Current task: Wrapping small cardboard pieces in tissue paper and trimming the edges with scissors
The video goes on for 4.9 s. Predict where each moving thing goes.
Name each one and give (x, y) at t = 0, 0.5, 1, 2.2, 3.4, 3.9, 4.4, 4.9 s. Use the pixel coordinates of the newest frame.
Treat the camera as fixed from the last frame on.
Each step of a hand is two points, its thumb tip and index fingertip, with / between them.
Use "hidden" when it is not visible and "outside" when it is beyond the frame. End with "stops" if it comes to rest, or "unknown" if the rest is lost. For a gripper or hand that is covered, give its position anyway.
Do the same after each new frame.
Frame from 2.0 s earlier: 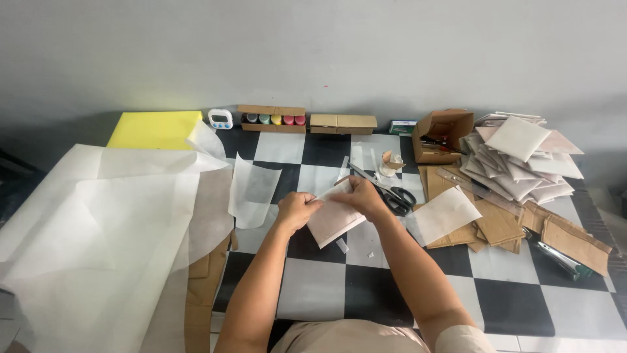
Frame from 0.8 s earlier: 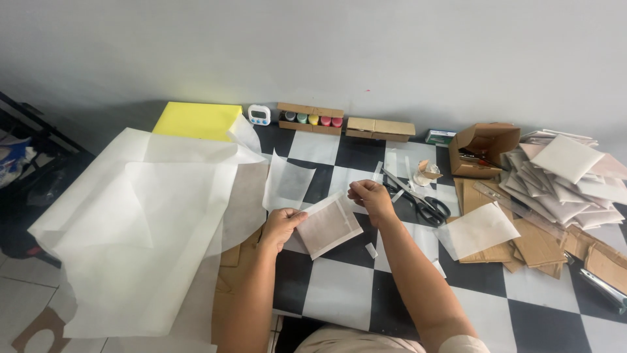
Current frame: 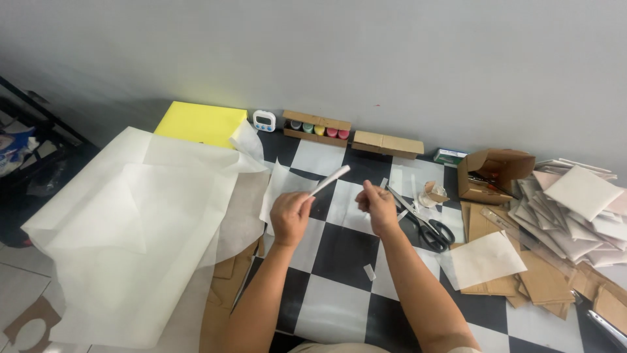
tissue-wrapped cardboard packet: (329, 180) (336, 179) (333, 177) (327, 178) (608, 198) stops
left hand: (314, 195)/(313, 195) (318, 202)/(321, 204) (314, 198)/(316, 198) (316, 200)/(314, 198) (337, 198)/(336, 194) (387, 235)/(385, 204) (387, 222)/(390, 210) (377, 257)/(375, 249)
right hand: (365, 180)/(358, 197) (351, 193)/(350, 200) (358, 189)/(359, 192) (356, 190)/(354, 194) (573, 205)/(576, 209) (442, 188)/(430, 188) (423, 187)/(407, 180) (402, 211)/(403, 204)

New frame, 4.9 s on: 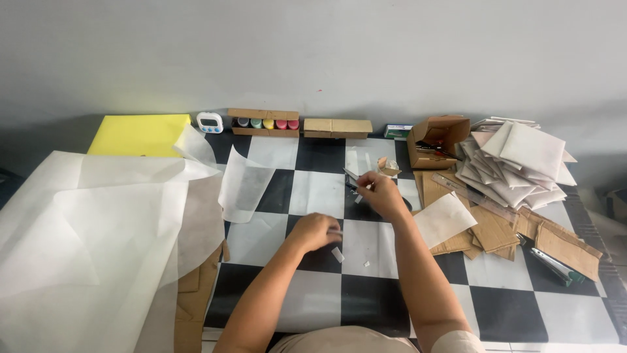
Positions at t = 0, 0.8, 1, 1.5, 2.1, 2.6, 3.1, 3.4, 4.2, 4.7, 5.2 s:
black-handled scissors: (355, 178) (357, 198) (346, 213) (333, 226) (341, 233) (341, 233) (341, 233) (341, 233) (341, 233) (322, 219) (362, 184)
thin black glue brush: hidden hidden hidden (374, 188) (390, 178) (404, 169) (406, 161) stops
white tissue sheet with uneven edge: (244, 185) (244, 185) (244, 185) (244, 185) (244, 185) (244, 185) (244, 185) (244, 185) (244, 185) (267, 183) (318, 198)
small white tissue scrap: (338, 254) (331, 230) (322, 221) hidden hidden hidden hidden hidden hidden hidden hidden
left hand: (341, 240)/(339, 233) (334, 202)/(338, 196) (323, 190)/(324, 185) (355, 172)/(339, 159) (307, 195)/(303, 187) (306, 197)/(304, 190) (307, 197)/(305, 192) (307, 198)/(305, 192) (301, 196)/(299, 190) (304, 206)/(295, 192) (308, 195)/(311, 187)
right hand: (358, 191)/(358, 184) (361, 210)/(362, 199) (348, 223)/(349, 211) (338, 234)/(338, 227) (362, 210)/(357, 214) (409, 168)/(409, 164) (417, 159)/(419, 156) (408, 159)/(410, 156) (386, 174)/(402, 159) (327, 226)/(329, 223) (351, 199)/(349, 197)

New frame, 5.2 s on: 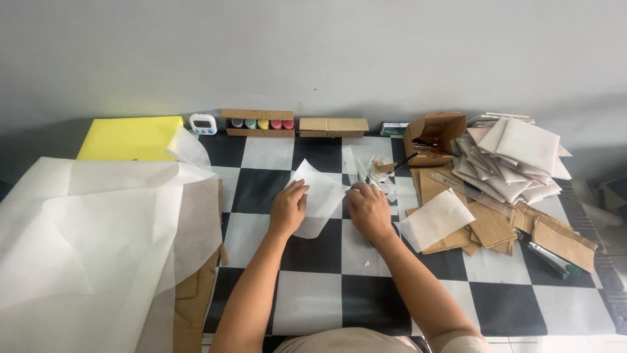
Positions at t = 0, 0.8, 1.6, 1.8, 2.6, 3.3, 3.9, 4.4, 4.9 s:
black-handled scissors: (361, 182) (384, 204) stops
small brown cardboard rectangle: (490, 225) (490, 225) (500, 211) (421, 185) (305, 192) (303, 197) (318, 197) (320, 196) (313, 197)
rectangular white tissue sheet: (435, 220) (462, 216) (442, 224) (411, 208) (336, 209) (353, 216) (392, 235) stops
left hand: (305, 195)/(309, 187) (338, 206)/(325, 190) (278, 189)/(278, 186) (262, 196)/(257, 194) (284, 188)/(281, 183) (281, 193)/(281, 191) (292, 204)/(285, 199) (310, 224)/(287, 194) (305, 224)/(284, 191)
right hand: (349, 198)/(347, 196) (416, 206)/(420, 200) (490, 234)/(522, 205) (424, 222)/(446, 182) (313, 215)/(324, 168) (341, 226)/(340, 203) (361, 215)/(362, 198) (322, 215)/(319, 183) (311, 219)/(314, 185)

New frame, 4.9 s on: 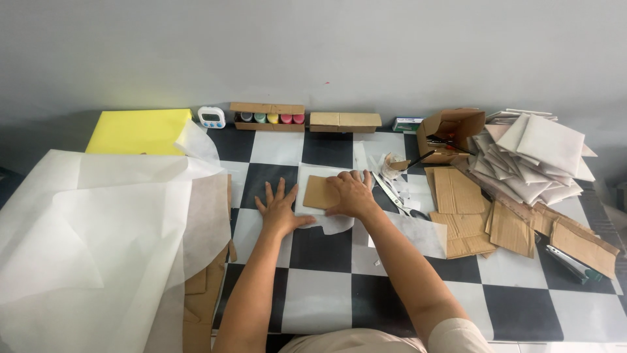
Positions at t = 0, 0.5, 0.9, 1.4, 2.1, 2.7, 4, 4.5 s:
left hand: (317, 220)/(296, 187) (317, 221)/(295, 188) (317, 221)/(295, 187) (317, 200)/(319, 192) (332, 205)/(329, 202) (339, 211)/(329, 202) (342, 225)/(341, 195) (299, 196)/(291, 197)
right hand: (323, 216)/(327, 181) (358, 174)/(355, 163) (331, 214)/(327, 188) (332, 215)/(327, 186) (361, 203)/(356, 199) (346, 204)/(342, 200) (341, 220)/(344, 175) (341, 222)/(344, 179)

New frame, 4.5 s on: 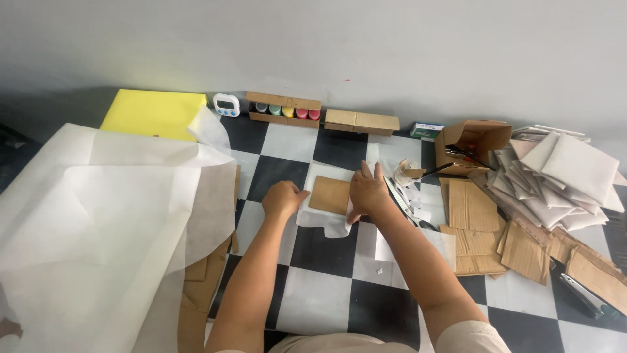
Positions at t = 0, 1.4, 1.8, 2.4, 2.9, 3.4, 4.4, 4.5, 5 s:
white tissue sheet with uneven edge: (329, 199) (333, 199) (332, 199) (336, 199) (322, 197) (316, 198) (312, 200) stops
small brown cardboard rectangle: (331, 195) (331, 195) (331, 195) (337, 196) (326, 197) (319, 198) (314, 199) stops
left hand: (308, 194)/(299, 195) (319, 218)/(325, 172) (319, 228)/(325, 173) (356, 204)/(328, 180) (326, 226)/(333, 182) (310, 225)/(323, 185) (307, 219)/(299, 184) (307, 219)/(300, 184) (326, 215)/(327, 210)
right hand: (348, 227)/(355, 182) (347, 230)/(354, 178) (343, 236)/(353, 179) (344, 237)/(355, 179) (347, 220)/(359, 186) (320, 216)/(326, 180) (320, 216)/(337, 178) stops

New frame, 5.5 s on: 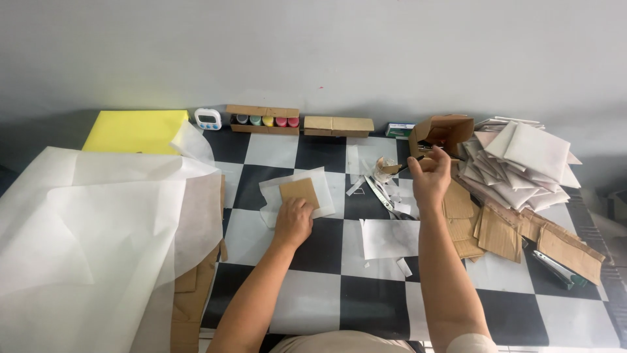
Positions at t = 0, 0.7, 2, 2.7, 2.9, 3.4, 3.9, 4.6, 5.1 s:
thin black glue brush: (407, 166) (375, 179) (370, 184) (396, 153) (359, 168) (309, 186) (305, 190) (304, 183) (325, 183)
small brown cardboard rectangle: (299, 194) (298, 199) (298, 199) (298, 199) (305, 205) (301, 201) stops
small white glue jar with cardboard flap: (385, 171) (385, 171) (338, 182) (345, 158) (337, 159) stops
left hand: (307, 217)/(309, 212) (356, 209)/(341, 175) (341, 187)/(330, 159) (358, 175)/(334, 128) (316, 176)/(312, 167) (318, 220)/(307, 213) stops
right hand: (412, 160)/(435, 149) (382, 170)/(380, 165) (399, 173)/(394, 172) (410, 174)/(414, 178) (377, 179)/(382, 175) (324, 188)/(325, 184) (317, 195)/(314, 190) (318, 188)/(316, 185) (339, 187)/(335, 184)

